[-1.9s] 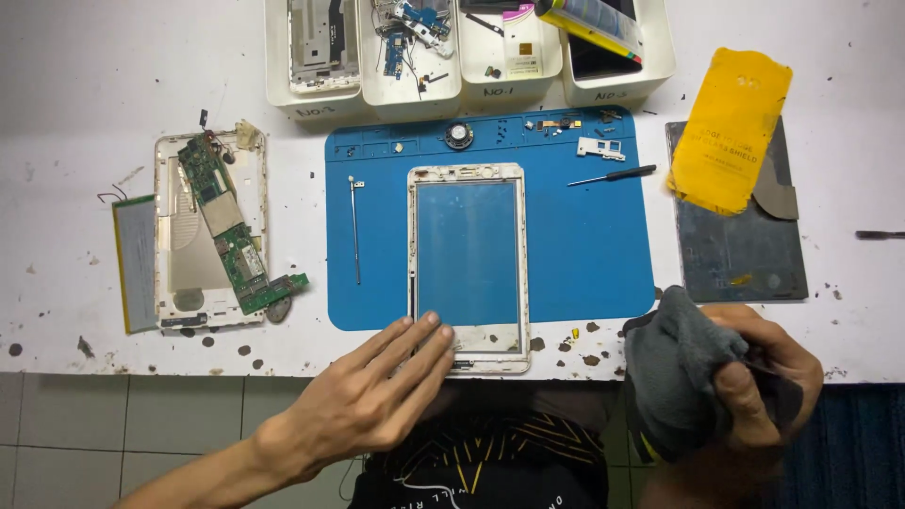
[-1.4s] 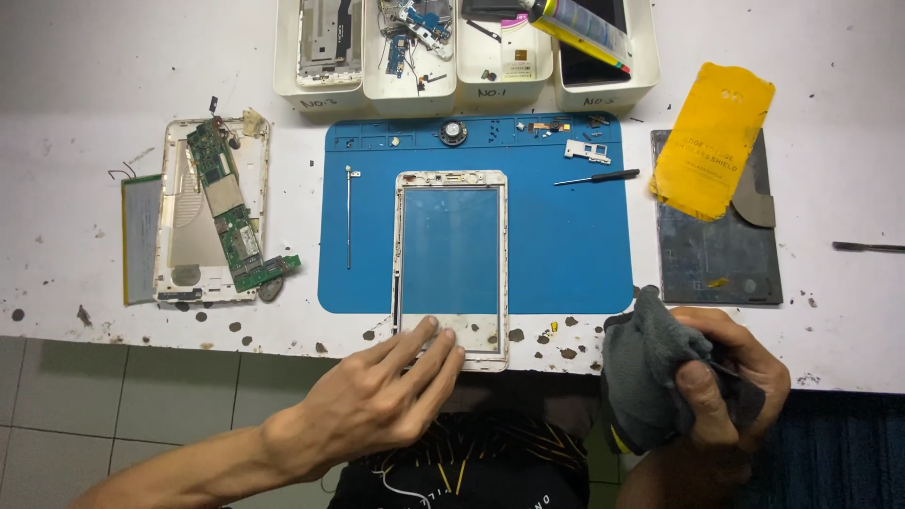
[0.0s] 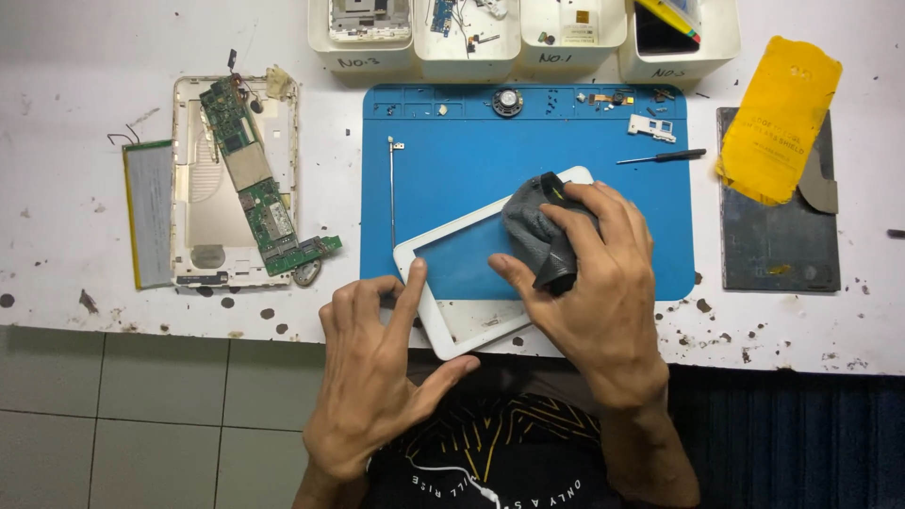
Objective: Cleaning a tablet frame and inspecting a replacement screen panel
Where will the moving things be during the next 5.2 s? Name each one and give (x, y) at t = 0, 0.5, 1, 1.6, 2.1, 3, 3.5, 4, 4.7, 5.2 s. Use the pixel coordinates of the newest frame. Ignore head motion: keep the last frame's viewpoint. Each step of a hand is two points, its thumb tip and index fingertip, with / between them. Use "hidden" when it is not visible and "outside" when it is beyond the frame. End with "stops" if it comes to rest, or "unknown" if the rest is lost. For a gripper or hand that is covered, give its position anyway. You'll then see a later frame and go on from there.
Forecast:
dark gray cleaning cloth: (540, 230) (561, 212) (539, 206) (470, 223) (452, 226) (533, 198) (477, 217) (468, 224) (534, 222) (576, 221)
left hand: (477, 362)/(421, 260) (468, 352)/(413, 265) (474, 351)/(368, 241) (472, 353)/(368, 244) (470, 353)/(366, 246) (472, 350)/(391, 263) (472, 348)/(378, 265) (469, 348)/(422, 291) (459, 358)/(420, 297) (461, 363)/(423, 299)
right hand: (493, 258)/(547, 211) (548, 209)/(562, 202) (519, 207)/(533, 185) (458, 230)/(463, 216) (434, 235)/(447, 221) (516, 207)/(535, 185) (464, 228)/(474, 211) (456, 241)/(466, 218) (520, 240)/(532, 206) (555, 231)/(569, 202)

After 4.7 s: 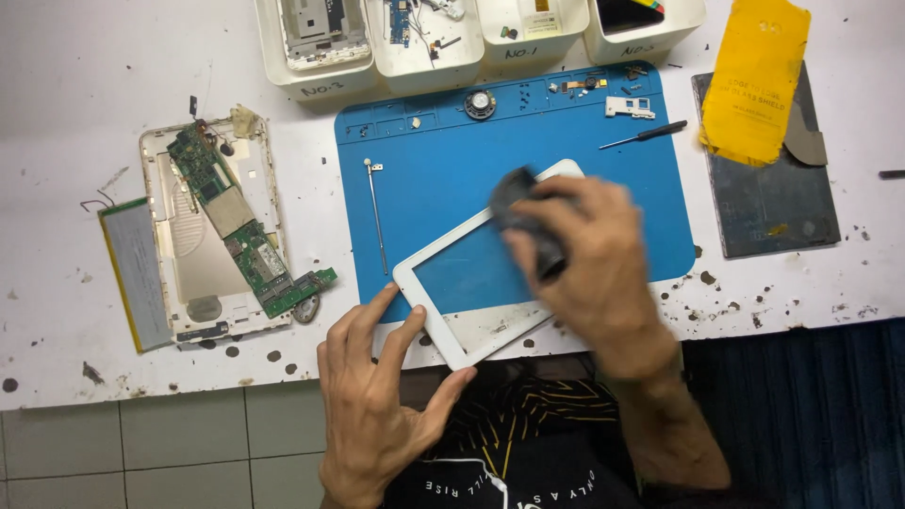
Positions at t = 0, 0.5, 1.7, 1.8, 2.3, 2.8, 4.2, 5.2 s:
dark gray cleaning cloth: (525, 221) (566, 213) (612, 263) (595, 230) (558, 188) (576, 184) (505, 228) (558, 203)
right hand: (514, 240)/(520, 206) (547, 227)/(557, 196) (589, 274)/(601, 248) (574, 243)/(588, 216) (540, 208)/(559, 175) (557, 197)/(572, 177) (494, 246)/(500, 218) (539, 223)/(554, 190)

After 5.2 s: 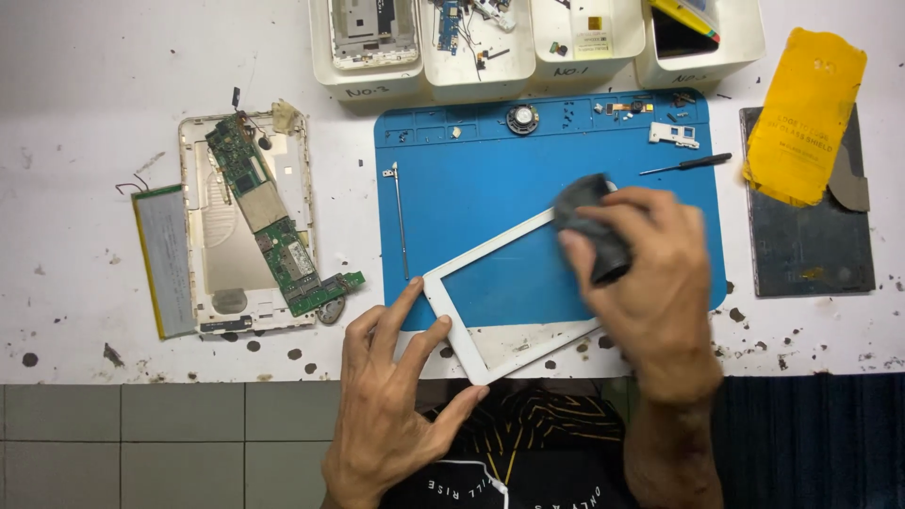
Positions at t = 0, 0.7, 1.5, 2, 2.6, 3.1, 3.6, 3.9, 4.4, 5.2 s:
dark gray cleaning cloth: (590, 225) (524, 261) (597, 204) (583, 210) (474, 259) (463, 253) (448, 266) (453, 275) (460, 315) (477, 343)
left hand: (484, 390)/(448, 323) (480, 392)/(447, 331) (481, 374)/(438, 303) (477, 370)/(445, 304) (475, 369)/(439, 292) (475, 365)/(437, 293) (458, 351)/(424, 286) (462, 350)/(416, 286) (455, 345)/(416, 293) (392, 336)/(445, 304)
right hand: (569, 244)/(587, 211) (508, 283)/(522, 246) (574, 217)/(604, 193) (564, 226)/(587, 197) (458, 279)/(469, 254) (450, 275)/(459, 249) (437, 291)/(436, 260) (446, 297)/(443, 268) (448, 340)/(449, 311) (467, 365)/(461, 333)

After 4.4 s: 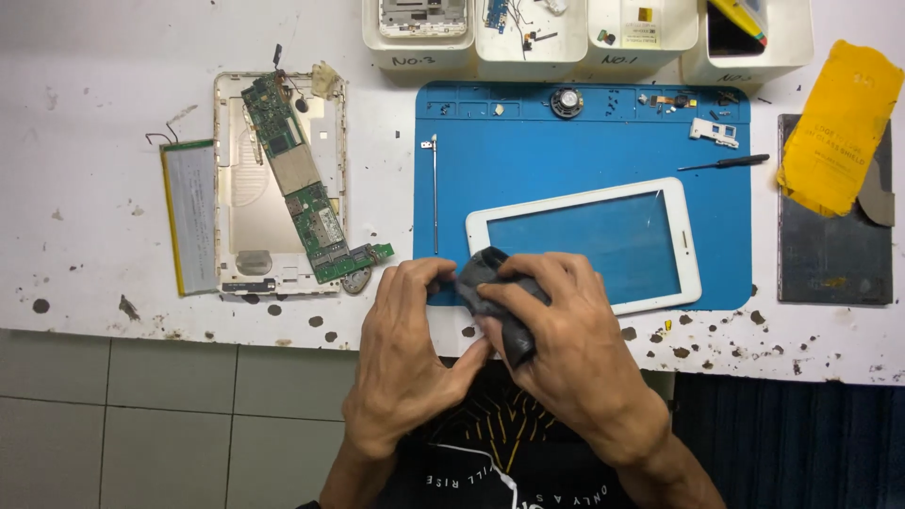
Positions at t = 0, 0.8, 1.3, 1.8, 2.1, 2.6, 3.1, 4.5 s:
dark gray cleaning cloth: (495, 297) (510, 326) (509, 340) (523, 270) (513, 335) (554, 270) (583, 208) (582, 210)
left hand: (486, 326)/(453, 271) (422, 313)/(479, 285) (419, 300)/(447, 226) (417, 303)/(448, 228) (420, 303)/(445, 230) (419, 306)/(448, 230) (422, 326)/(471, 288) (439, 309)/(493, 292)
right hand: (481, 321)/(484, 292) (498, 347)/(495, 315) (499, 355)/(495, 329) (512, 290)/(511, 258) (505, 356)/(500, 332) (545, 302)/(550, 253) (565, 227)/(585, 196) (569, 223)/(580, 198)

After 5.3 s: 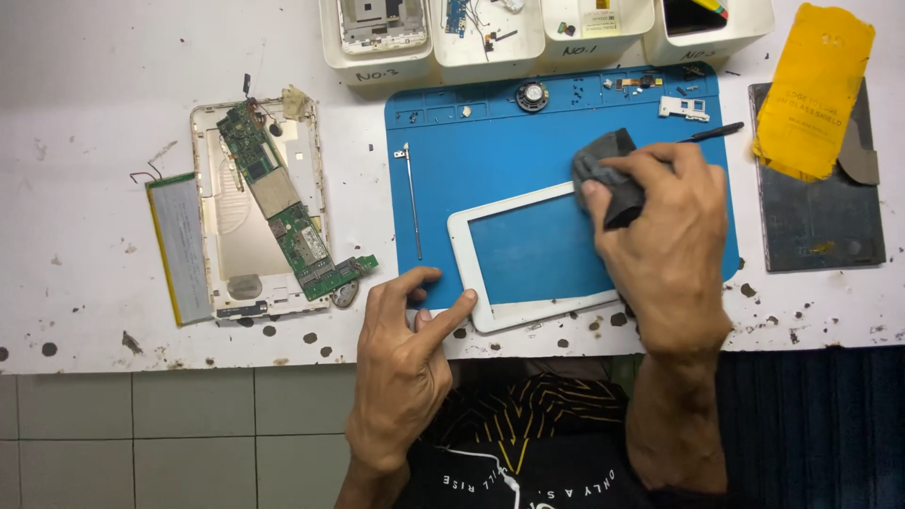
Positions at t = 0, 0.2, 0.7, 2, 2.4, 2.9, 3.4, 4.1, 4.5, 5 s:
dark gray cleaning cloth: (607, 175) (449, 233) (494, 259) (484, 334) (495, 346) (514, 336) (552, 329) (491, 345) (682, 235) (536, 229)
left hand: (421, 313)/(474, 293) (422, 315)/(469, 301) (421, 312)/(475, 293) (439, 294)/(471, 260) (464, 290)/(474, 267) (468, 294)/(473, 268) (468, 295)/(474, 267) (467, 293)/(475, 267) stops
right hand: (575, 197)/(600, 167) (443, 258)/(446, 231) (487, 283)/(489, 250) (471, 347)/(466, 323) (488, 361)/(479, 340) (512, 356)/(496, 329) (544, 353)/(530, 324) (483, 360)/(471, 340) (661, 241)/(679, 215) (528, 248)/(531, 220)

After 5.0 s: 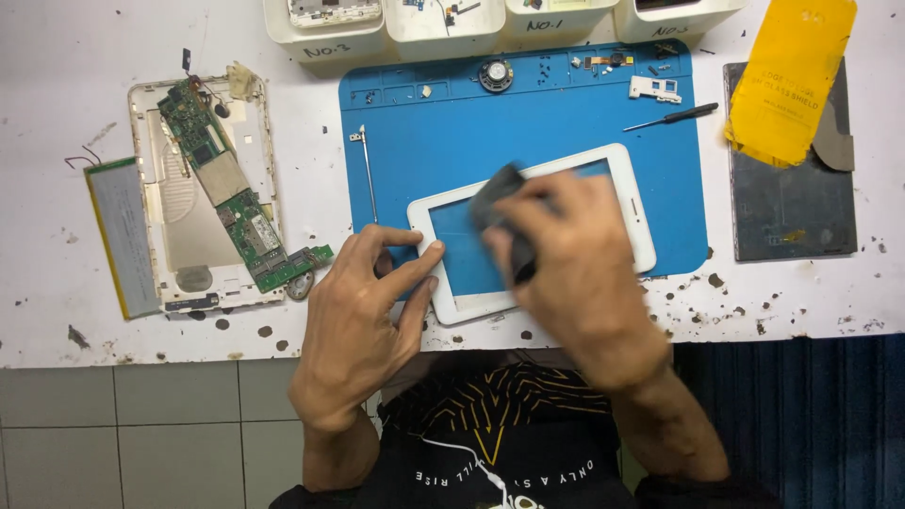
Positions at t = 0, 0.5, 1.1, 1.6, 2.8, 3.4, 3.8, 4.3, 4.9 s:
dark gray cleaning cloth: (505, 215) (465, 211) (506, 194) (525, 182) (427, 200) (461, 182) (433, 192) (524, 187) (483, 270)
left hand: (433, 275)/(442, 249) (432, 276)/(440, 248) (432, 276)/(440, 246) (432, 277)/(440, 248) (429, 280)/(428, 270) (431, 277)/(440, 255) (429, 281)/(439, 260) (433, 275)/(442, 254) (433, 276)/(444, 256)
right hand: (496, 234)/(500, 205) (451, 232)/(462, 200) (492, 211)/(505, 181) (508, 203)/(525, 171) (416, 226)/(426, 201) (442, 201)/(467, 176) (417, 220)/(435, 186) (509, 208)/(526, 182) (472, 294)/(478, 261)

